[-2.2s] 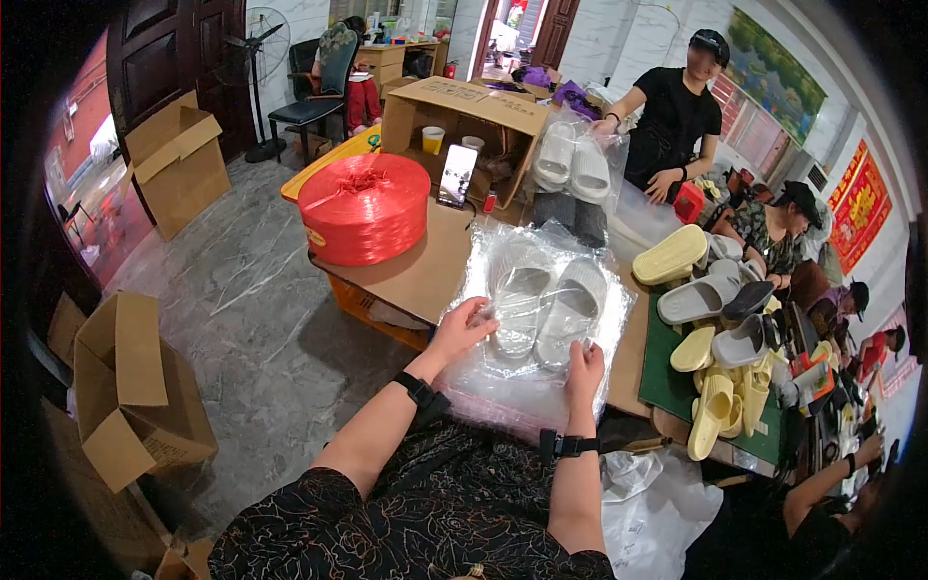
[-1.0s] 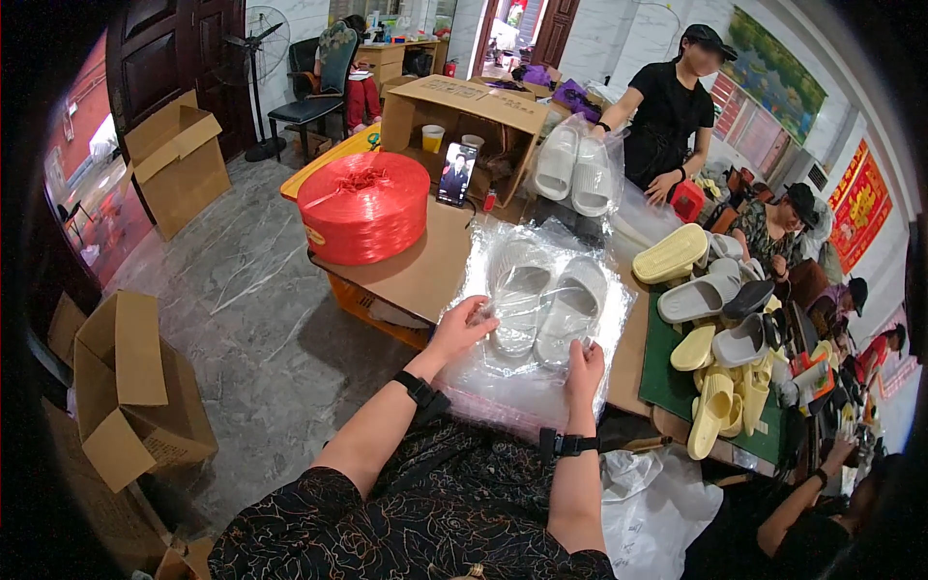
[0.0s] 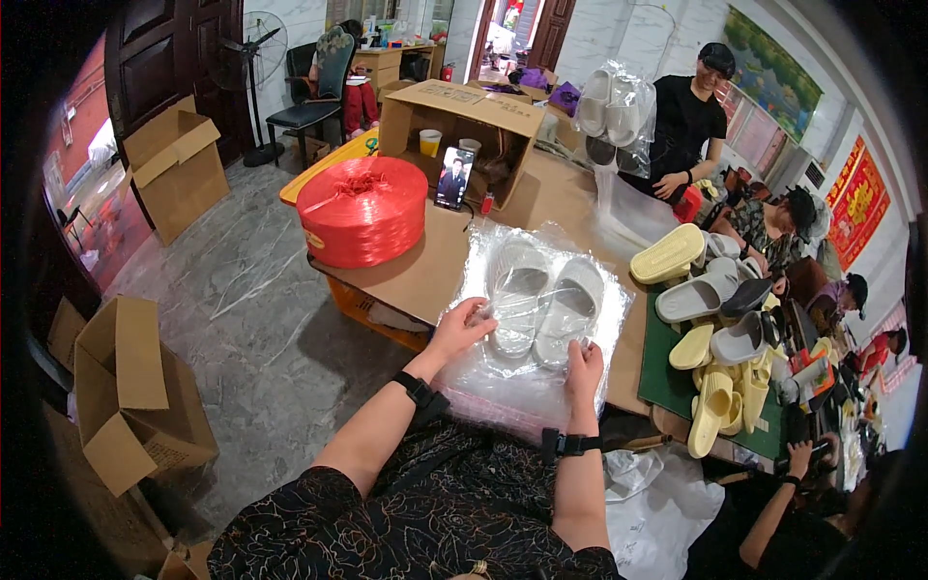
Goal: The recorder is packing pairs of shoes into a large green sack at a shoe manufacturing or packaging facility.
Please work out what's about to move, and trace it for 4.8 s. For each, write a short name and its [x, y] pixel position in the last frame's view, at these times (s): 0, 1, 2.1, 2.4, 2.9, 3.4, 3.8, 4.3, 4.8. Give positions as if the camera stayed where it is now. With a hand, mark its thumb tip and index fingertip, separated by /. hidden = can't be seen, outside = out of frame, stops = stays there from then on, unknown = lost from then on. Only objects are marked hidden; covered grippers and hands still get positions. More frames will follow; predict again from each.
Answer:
left hand: [493, 323]/[485, 303] [477, 313]/[473, 287] [496, 341]/[504, 308] [499, 341]/[503, 309] [503, 343]/[506, 310] [508, 346]/[510, 311] [508, 337]/[514, 303] [465, 371]/[476, 337] [446, 390]/[460, 349]
right hand: [573, 342]/[583, 338] [530, 351]/[552, 328] [523, 358]/[549, 334] [528, 364]/[551, 336] [533, 367]/[554, 340] [539, 369]/[558, 345] [531, 342]/[558, 318] [526, 335]/[550, 315] [526, 335]/[550, 316]

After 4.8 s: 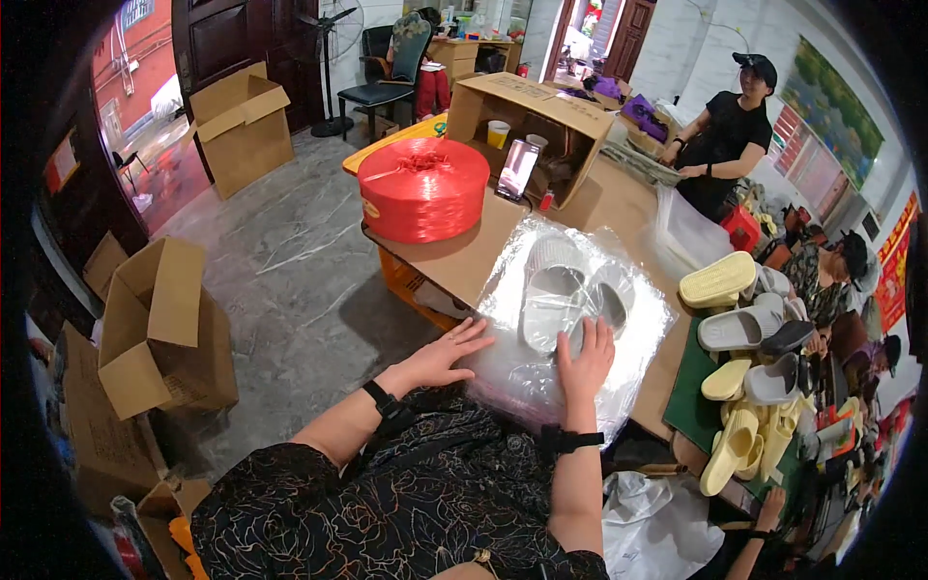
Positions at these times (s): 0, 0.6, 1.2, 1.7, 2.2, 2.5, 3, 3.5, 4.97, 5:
large green woven sack: hidden hidden hidden hidden [201, 235] [291, 235] [304, 280] [289, 300] [368, 395] [368, 393]
left hand: [473, 376]/[494, 338] [466, 369]/[486, 334] [258, 219]/[218, 187] [205, 226]/[143, 218] [186, 234]/[154, 239] [256, 222]/[256, 223] [222, 229]/[240, 206] [236, 192]/[248, 177] [369, 290]/[371, 306] [370, 290]/[371, 302]
right hand: [562, 336]/[589, 321] [563, 336]/[589, 320] [573, 334]/[594, 320] [571, 332]/[592, 317] [574, 335]/[595, 320] [591, 327]/[601, 312] [456, 336]/[488, 286] [409, 356]/[414, 303] [447, 406]/[413, 389] [447, 406]/[412, 387]

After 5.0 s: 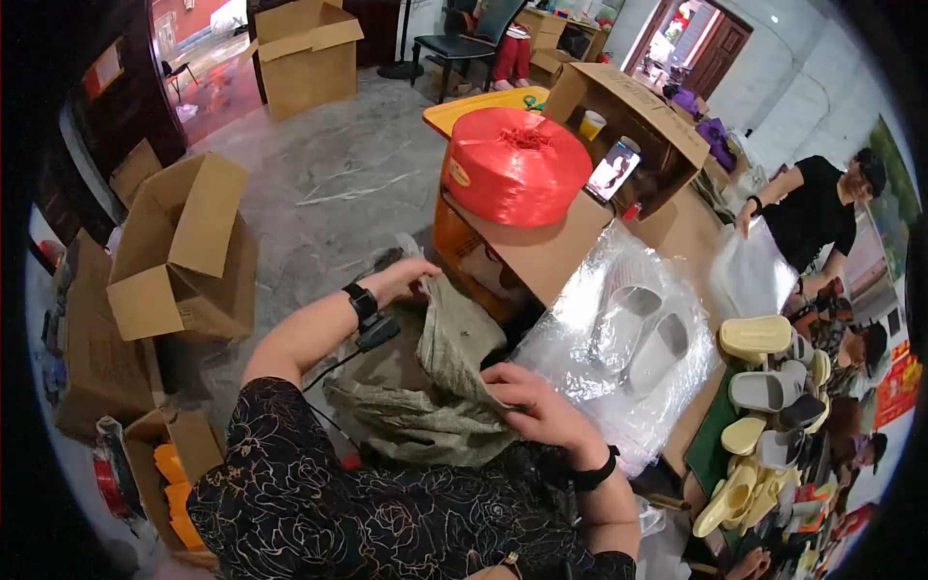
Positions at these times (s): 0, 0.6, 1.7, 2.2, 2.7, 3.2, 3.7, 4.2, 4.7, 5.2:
large green woven sack: [423, 377] [373, 231] [432, 260] [438, 262] [443, 251] [464, 240] [442, 252] [412, 282] [452, 295] [452, 295]
large red twine spool: [518, 165] [518, 165] [518, 165] [519, 157] [527, 149] [532, 154] [523, 169] stops
left hand: [437, 258]/[433, 270] [348, 74]/[352, 79] [443, 185]/[442, 169] [459, 211]/[444, 176] [470, 202]/[453, 156] [491, 158]/[496, 140] [444, 165]/[437, 142] [353, 274]/[351, 275] [402, 254]/[399, 223] [623, 335]/[601, 284]
right hand: [514, 411]/[484, 387] [505, 310]/[489, 272] [507, 257]/[487, 239] [490, 183]/[503, 133] [516, 164]/[531, 122] [524, 188]/[533, 138] [504, 211]/[509, 157] [471, 329]/[473, 317] [509, 375]/[517, 331] [672, 377]/[688, 387]

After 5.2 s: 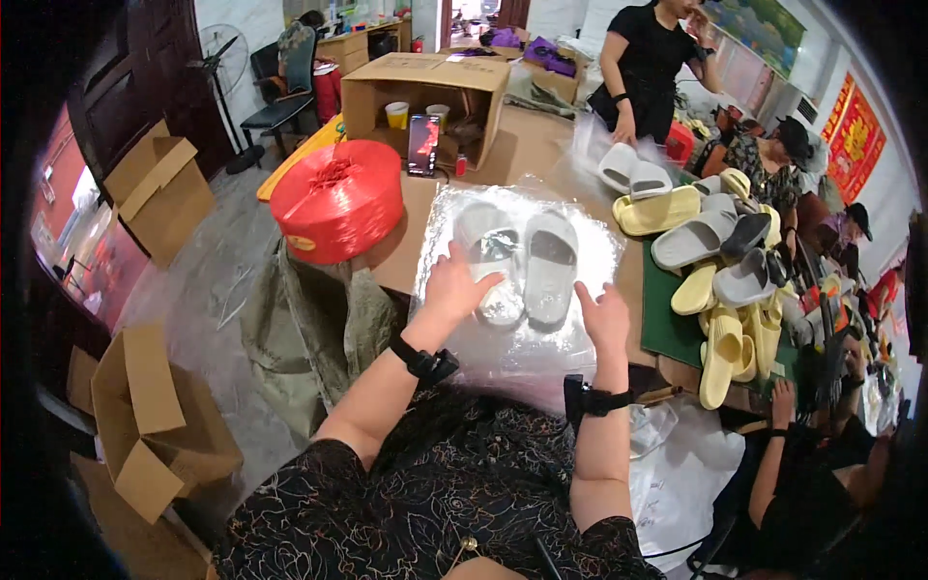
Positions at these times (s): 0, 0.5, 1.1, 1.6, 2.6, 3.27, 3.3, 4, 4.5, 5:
grey slippers in clear plastic bag: [521, 265] [516, 267] [421, 279] [321, 367] hidden hidden hidden hidden hidden hidden
large green woven sack: [319, 333] [319, 333] [319, 333] [304, 311] [284, 346] [287, 351] [285, 352] [329, 332] stops
pair of yellow slippers: [725, 354] [725, 354] [725, 354] [725, 354] [725, 354] [725, 354] [725, 354] [725, 354] [722, 331] [671, 244]
left hand: [499, 279]/[454, 248] [473, 277]/[456, 253] [393, 332]/[402, 313] [288, 375]/[299, 370] [224, 355]/[223, 352] [216, 407]/[178, 400] [222, 416]/[184, 406] [424, 349]/[444, 297] [507, 342]/[514, 308] [505, 344]/[511, 310]
right hand: [577, 286]/[605, 285] [552, 301]/[570, 282] [444, 338]/[473, 284] [392, 368]/[380, 362] [387, 303]/[385, 282] [389, 340]/[379, 325] [389, 343]/[378, 329] [455, 378]/[442, 348] [708, 340]/[725, 348] [669, 245]/[672, 241]

